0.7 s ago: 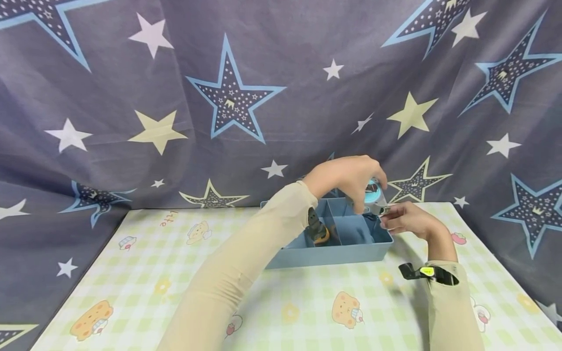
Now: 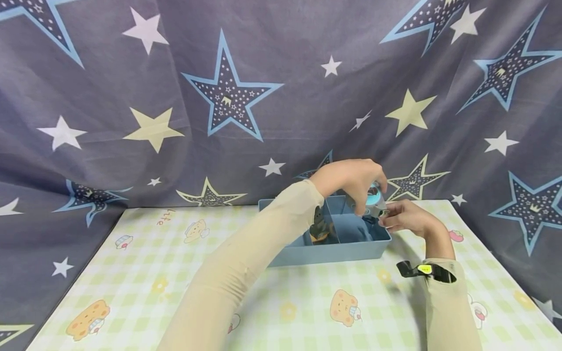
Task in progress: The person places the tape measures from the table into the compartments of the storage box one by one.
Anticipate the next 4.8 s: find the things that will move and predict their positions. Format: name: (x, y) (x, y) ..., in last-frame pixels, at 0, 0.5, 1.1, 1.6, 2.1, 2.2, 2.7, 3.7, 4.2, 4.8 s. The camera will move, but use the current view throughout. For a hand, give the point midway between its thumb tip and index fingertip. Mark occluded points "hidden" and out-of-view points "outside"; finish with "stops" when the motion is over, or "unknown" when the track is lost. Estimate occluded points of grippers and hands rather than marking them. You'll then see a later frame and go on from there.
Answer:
blue and gray tape measure: (373, 199) (372, 202) (367, 203) (364, 204) stops
left hand: (365, 203) (364, 205) (357, 206) (355, 208) (354, 207) (355, 206) (355, 206) (352, 207) stops

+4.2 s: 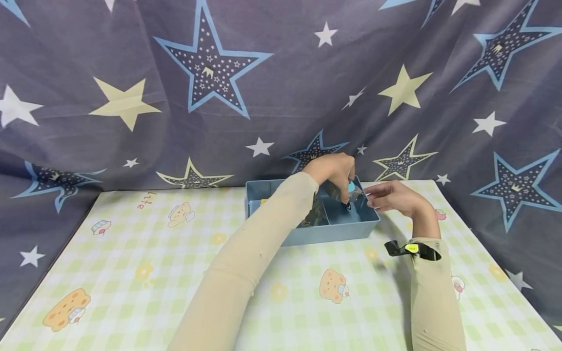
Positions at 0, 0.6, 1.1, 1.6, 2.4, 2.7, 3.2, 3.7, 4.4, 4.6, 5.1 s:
blue and gray tape measure: (351, 188) (351, 190) (352, 191) (353, 194) (353, 197) (352, 199) (349, 203) (350, 206) (349, 205) hidden hidden

